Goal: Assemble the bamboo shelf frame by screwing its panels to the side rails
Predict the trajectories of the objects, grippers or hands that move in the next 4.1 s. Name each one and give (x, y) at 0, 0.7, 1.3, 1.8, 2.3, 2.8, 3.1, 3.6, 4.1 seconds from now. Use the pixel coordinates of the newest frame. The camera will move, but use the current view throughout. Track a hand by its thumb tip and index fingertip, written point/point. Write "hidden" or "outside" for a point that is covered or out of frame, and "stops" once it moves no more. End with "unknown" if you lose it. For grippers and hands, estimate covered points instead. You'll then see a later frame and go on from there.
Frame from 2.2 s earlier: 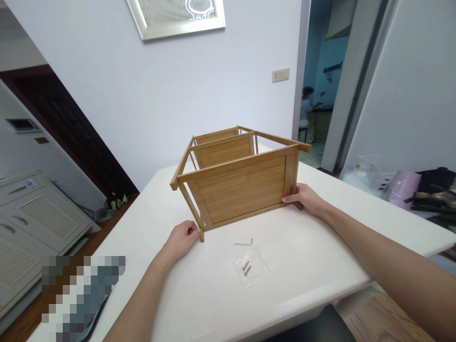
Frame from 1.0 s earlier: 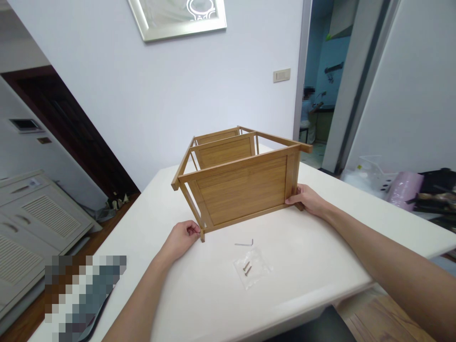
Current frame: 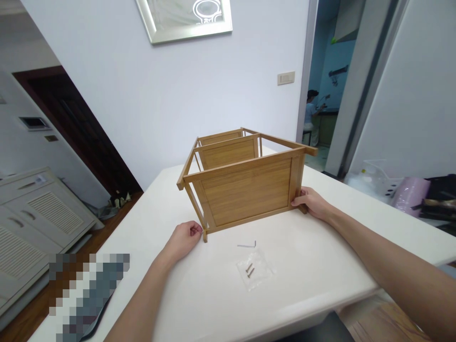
right hand: (293, 204)/(290, 197) (286, 202)/(287, 192) (232, 233)/(232, 235) (226, 224)/(208, 220) (225, 229)/(209, 224) stops

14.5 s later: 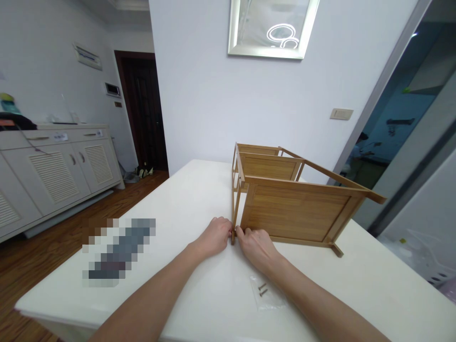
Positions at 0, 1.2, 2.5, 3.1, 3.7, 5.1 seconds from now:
bamboo shelf frame: (285, 199) (285, 199) (276, 195) (269, 194) (247, 191) (249, 194)
left hand: (227, 231)/(229, 237) (227, 231)/(230, 236) (219, 230)/(219, 230) (213, 221)/(213, 224) (199, 221)/(196, 223) (256, 276)/(250, 262)
right hand: (246, 237)/(241, 234) (246, 236)/(241, 235) (258, 236)/(251, 239) (294, 226)/(301, 233) (293, 228)/(293, 230) (267, 299)/(259, 284)

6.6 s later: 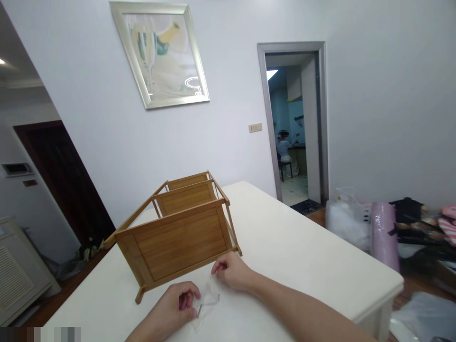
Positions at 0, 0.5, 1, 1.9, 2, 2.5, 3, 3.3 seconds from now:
metal screw: (215, 274) (228, 260) (243, 240) (240, 244) stops
left hand: (191, 315)/(200, 302) (221, 276)/(226, 277) (237, 258)/(237, 257) (238, 258)/(235, 248) (238, 258)/(235, 248) (238, 259)/(235, 248) (239, 258)/(235, 245) (238, 257)/(234, 244)
right hand: (222, 274)/(212, 275) (232, 263)/(226, 261) (247, 238)/(244, 237) (245, 243)/(242, 242) (244, 243)/(242, 243) (243, 245)/(240, 245) stops

